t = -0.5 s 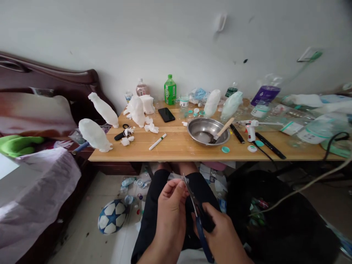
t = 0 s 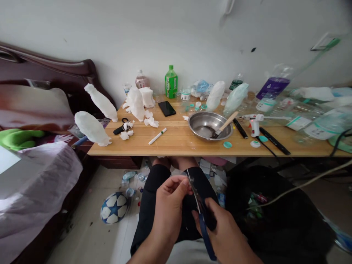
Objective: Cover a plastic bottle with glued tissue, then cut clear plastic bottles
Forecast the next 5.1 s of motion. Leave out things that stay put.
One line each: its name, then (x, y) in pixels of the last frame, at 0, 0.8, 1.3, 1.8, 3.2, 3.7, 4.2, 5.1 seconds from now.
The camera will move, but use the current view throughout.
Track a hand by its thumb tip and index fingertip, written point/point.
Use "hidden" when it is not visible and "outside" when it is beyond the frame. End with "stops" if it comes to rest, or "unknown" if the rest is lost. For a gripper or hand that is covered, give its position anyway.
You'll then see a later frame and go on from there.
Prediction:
blue-handled scissors: (199, 205) (205, 209) (205, 211) (204, 210) (207, 216) (209, 220) stops
small clear plastic piece: (185, 178) (189, 182) (187, 181) (189, 182) (190, 185) (196, 191) (196, 191) (192, 192)
left hand: (191, 180)/(190, 182) (194, 181)/(195, 186) (191, 180)/(191, 185) (191, 180)/(192, 191) (192, 184)/(193, 195) (199, 193)/(202, 203) (199, 189)/(199, 199) (200, 190)/(196, 200)
right hand: (196, 213)/(201, 217) (203, 216)/(209, 222) (207, 219)/(212, 223) (207, 220)/(211, 222) (206, 225)/(212, 234) (205, 228)/(206, 226) (206, 226)/(208, 230) (203, 225)/(205, 223)

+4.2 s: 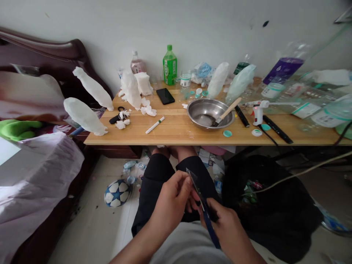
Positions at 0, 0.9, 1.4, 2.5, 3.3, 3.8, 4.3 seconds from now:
small clear plastic piece: (190, 180) (187, 180) (183, 181) (192, 185) (187, 184) (187, 185) (185, 181)
left hand: (193, 177)/(193, 187) (194, 178)/(190, 188) (196, 179)/(191, 184) (196, 184)/(195, 188) (192, 187)/(191, 191) (190, 186)/(194, 195) (190, 183)/(188, 185)
right hand: (200, 211)/(201, 215) (197, 210)/(199, 208) (199, 209)/(203, 214) (204, 213)/(205, 208) (204, 216)/(209, 218) (202, 217)/(206, 218) (203, 215)/(204, 217)

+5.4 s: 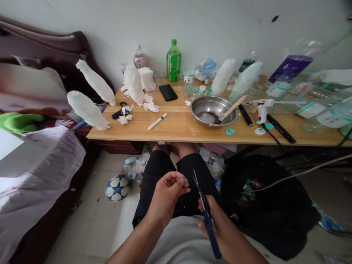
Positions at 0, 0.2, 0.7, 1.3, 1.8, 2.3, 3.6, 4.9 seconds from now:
right hand: (200, 220)/(199, 206) (196, 220)/(199, 211) (195, 215)/(200, 214) (198, 209)/(209, 217) (204, 219)/(201, 202) (195, 219)/(198, 211) (198, 210)/(213, 220) (196, 215)/(205, 219)

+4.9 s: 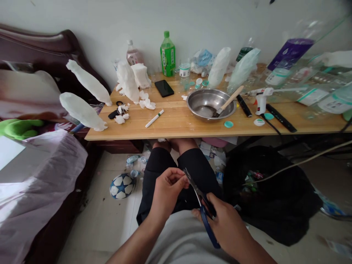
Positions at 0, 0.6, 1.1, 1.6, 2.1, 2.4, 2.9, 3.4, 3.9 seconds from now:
blue-handled scissors: (201, 202) (201, 200) (211, 195) (201, 202) (201, 202) (201, 201) (210, 200) (201, 204) (202, 202)
left hand: (190, 176)/(184, 176) (188, 174)/(185, 176) (182, 174)/(182, 177) (190, 179)/(188, 178) (191, 177)/(189, 180) (190, 177)/(189, 181) (186, 175)/(185, 174) (191, 178)/(188, 178) (193, 181)/(190, 184)
right hand: (197, 209)/(206, 213) (194, 206)/(209, 214) (209, 203)/(213, 204) (199, 220)/(202, 212) (197, 215)/(204, 213) (196, 208)/(209, 214) (206, 216)/(203, 202) (199, 223)/(202, 214) (197, 210)/(205, 213)

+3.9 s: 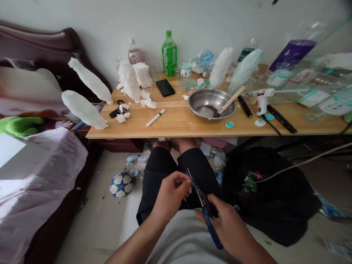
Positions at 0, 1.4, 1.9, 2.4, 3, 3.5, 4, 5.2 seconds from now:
blue-handled scissors: (202, 201) hidden hidden hidden hidden hidden hidden (193, 156)
small clear plastic piece: (190, 181) (141, 135) (131, 121) hidden hidden hidden (137, 119) (137, 119)
left hand: (193, 180)/(190, 183) (145, 135)/(143, 131) (132, 122)/(133, 120) (181, 166)/(180, 155) (148, 116)/(149, 110) (146, 112)/(150, 107) (130, 123)/(136, 118) (137, 130)/(139, 119)

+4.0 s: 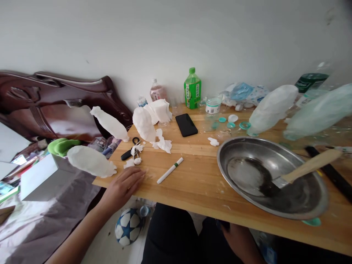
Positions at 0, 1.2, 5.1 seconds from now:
blue-handled scissors: hidden (225, 226) outside
left hand: (139, 181)/(147, 173) (145, 197)/(148, 186) (179, 230)/(179, 229)

